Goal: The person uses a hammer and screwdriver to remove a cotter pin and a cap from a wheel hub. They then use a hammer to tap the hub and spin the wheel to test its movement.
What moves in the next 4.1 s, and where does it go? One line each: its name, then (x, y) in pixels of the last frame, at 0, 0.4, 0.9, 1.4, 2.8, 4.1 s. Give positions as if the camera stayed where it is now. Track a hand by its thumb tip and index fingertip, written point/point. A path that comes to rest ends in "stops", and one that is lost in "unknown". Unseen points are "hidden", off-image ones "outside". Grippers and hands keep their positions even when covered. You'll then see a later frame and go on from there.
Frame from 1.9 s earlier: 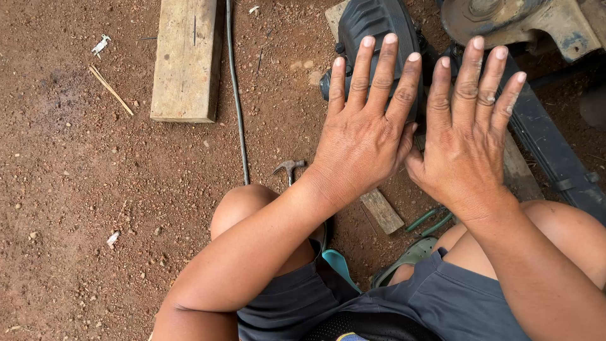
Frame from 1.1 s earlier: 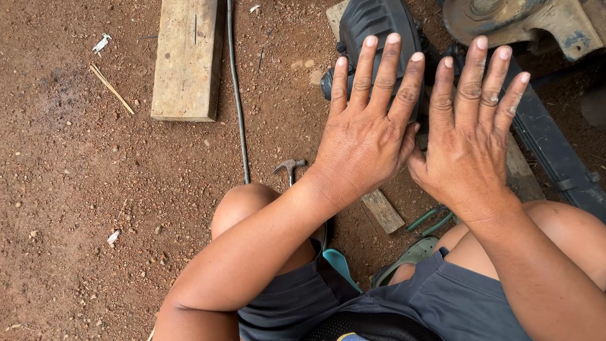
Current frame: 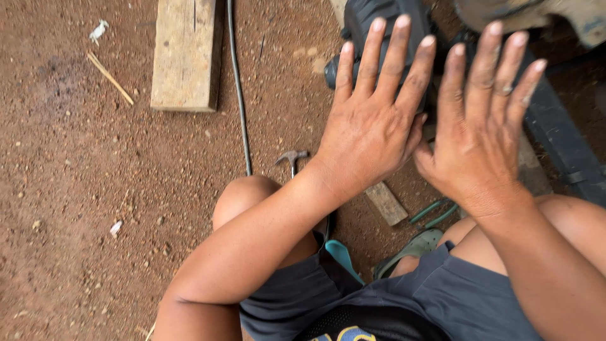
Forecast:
claw hammer with dark handle: (294, 170) (294, 170) (294, 170) (287, 174) (292, 160) (363, 134)
green-handled pliers: (437, 210) (437, 210) (437, 210) (437, 210) (423, 190) (372, 146)
left hand: (416, 114)/(427, 40) (433, 103)/(433, 67) (277, 102)/(280, 97) (288, 177)/(279, 173) (299, 159)/(294, 150) (391, 163)/(371, 121)
right hand: (417, 127)/(461, 46) (418, 154)/(447, 86) (409, 192)/(406, 184) (385, 213)/(388, 208) (444, 199)/(468, 198) (421, 124)/(386, 104)

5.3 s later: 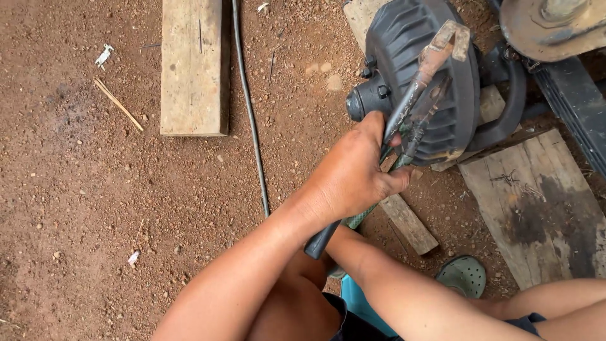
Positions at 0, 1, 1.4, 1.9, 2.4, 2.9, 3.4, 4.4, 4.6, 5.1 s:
claw hammer with dark handle: (388, 134) (385, 127) (370, 121) (361, 118) (327, 163) (342, 194) (346, 196) (302, 195) (279, 173) (309, 157)
green-handled pliers: (402, 152) (397, 144) (386, 138) (383, 134) (347, 165) (353, 193) (330, 181) (344, 198) stops
screwdriver with dark teal handle: hidden hidden (344, 208) (408, 166) (467, 171) (457, 172) (462, 170) (440, 157) (406, 137) (394, 104)
left hand: (406, 178)/(387, 140) (405, 167)/(384, 136) (394, 156)/(371, 127) (383, 154)/(366, 124) (347, 186)/(344, 158) (341, 199)/(347, 190) (346, 195)/(354, 190) (310, 196)/(306, 191) (296, 177)/(280, 175) (330, 163)/(314, 160)
right hand: (286, 210)/(290, 202) (282, 214)/(285, 209) (335, 208)/(341, 208) (393, 171)/(389, 157) (436, 159)/(443, 146) (435, 157)/(447, 140) (463, 151)/(460, 146) (426, 134)/(443, 110) (400, 113)/(410, 93) (373, 97)/(405, 75)

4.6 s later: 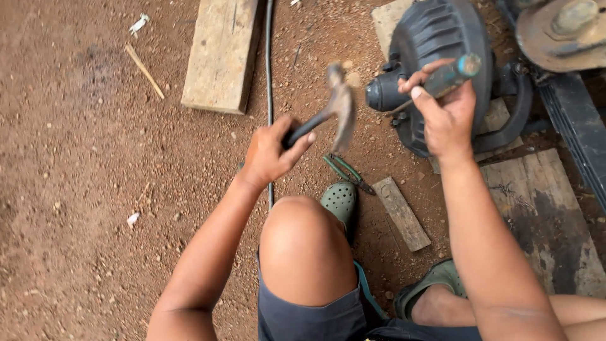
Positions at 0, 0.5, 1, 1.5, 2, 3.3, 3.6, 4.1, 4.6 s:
claw hammer with dark handle: (296, 134) (332, 113) (337, 111) (338, 107) (341, 106) (320, 94) (320, 84) (316, 11) (323, 3)
screwdriver with dark teal handle: (426, 89) (432, 62) (390, 74) hidden hidden hidden hidden (370, 13) (359, 14)
left hand: (312, 140)/(297, 138) (352, 118)/(335, 120) (358, 118)/(335, 109) (355, 109)/(330, 102) (352, 111)/(328, 106) (340, 98)/(317, 100) (333, 93)/(311, 101) (334, 14)/(317, 21) (332, 8)/(308, 23)
right hand: (415, 90)/(427, 71) (392, 76)/(424, 58) (372, 86)/(382, 77) (372, 87)/(385, 70) (373, 87)/(385, 74) (375, 48)/(378, 41) (366, 41)/(372, 37) (347, 22)/(353, 17) (338, 26)/outside

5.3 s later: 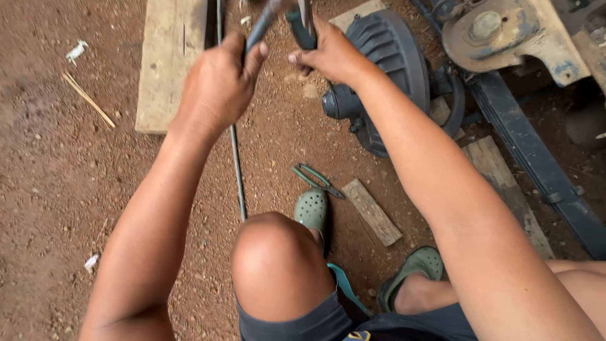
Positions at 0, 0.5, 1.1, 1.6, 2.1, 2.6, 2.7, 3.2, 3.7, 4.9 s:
claw hammer with dark handle: (254, 40) (253, 39) (252, 48) (245, 60) (251, 63) (257, 81) (259, 87) (256, 90) (252, 92) (262, 123)
screwdriver with dark teal handle: (308, 43) (311, 44) (323, 39) (319, 49) (309, 66) (303, 67) (303, 69) (302, 68) (303, 69) hidden
left hand: (263, 48)/(247, 66) (271, 39)/(255, 64) (263, 52)/(255, 78) (257, 67)/(245, 93) (265, 73)/(250, 99) (269, 87)/(251, 104) (272, 89)/(251, 102) (258, 90)/(239, 106) (261, 99)/(238, 106) (283, 125)/(260, 126)
right hand: (292, 57)/(293, 11) (289, 50)/(296, 26) (302, 51)/(302, 24) (291, 62)/(307, 55) (286, 78)/(307, 75) (283, 81)/(295, 61) (283, 82)/(292, 54) (286, 81)/(292, 67) (292, 83)/(302, 81) (307, 99)/(305, 90)

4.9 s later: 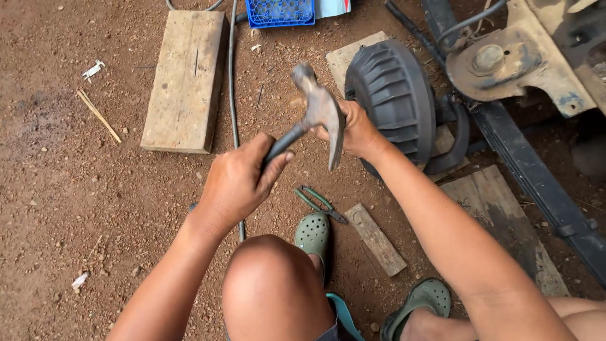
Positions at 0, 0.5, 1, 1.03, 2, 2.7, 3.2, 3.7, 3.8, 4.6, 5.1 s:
claw hammer with dark handle: (273, 152) (270, 155) (259, 178) (260, 181) (283, 231) (279, 233) (284, 232) (285, 226) (286, 223) (270, 220) (243, 170)
screwdriver with dark teal handle: hidden (359, 111) (335, 172) (336, 175) (337, 206) (338, 202) (341, 199) (355, 203) (357, 196) (347, 202) (341, 196)
left hand: (293, 155)/(271, 154) (287, 161)/(263, 162) (281, 182)/(270, 175) (282, 186)/(271, 179) (310, 265)/(292, 242) (311, 265)/(290, 246) (312, 259)/(293, 242) (322, 247)/(301, 234) (321, 241)/(301, 230) (289, 219)/(279, 221) (248, 139)/(256, 148)
right hand: (314, 130)/(313, 121) (334, 121)/(341, 119) (329, 183)/(324, 178) (329, 187)/(325, 182) (331, 221)/(329, 216) (325, 217)/(332, 217) (335, 214)/(335, 210) (346, 220)/(350, 215) (347, 218)/(341, 214) (344, 210)/(342, 200) (336, 201)/(335, 189)

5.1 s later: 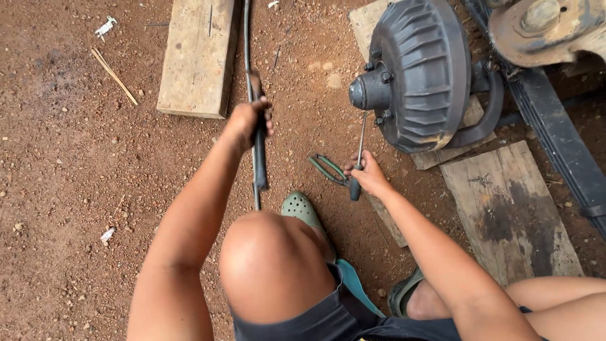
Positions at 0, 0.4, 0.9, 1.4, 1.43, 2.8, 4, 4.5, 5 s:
claw hammer with dark handle: (258, 133) (293, 175) (309, 200) (321, 203) (321, 205) (312, 192) (318, 192) (308, 170) (296, 184)
screwdriver with dark teal handle: (359, 166) (355, 158) (357, 157) (360, 154) (360, 154) (364, 155) (348, 137) (345, 132) (347, 139)
left hand: (263, 99)/(272, 109) (296, 150)/(305, 157) (316, 187)/(321, 194) (329, 188)/(330, 195) (327, 189)/(329, 194) (319, 168)/(322, 175) (324, 172)/(331, 178) (310, 150)/(318, 154) (305, 168)/(313, 174)
right hand: (353, 172)/(353, 158) (348, 166)/(349, 155) (351, 165)/(352, 153) (354, 163)/(355, 153) (354, 163)/(355, 153) (357, 164)/(361, 154) (343, 139)/(348, 133) (341, 133)/(347, 127) (342, 140)/(349, 133)

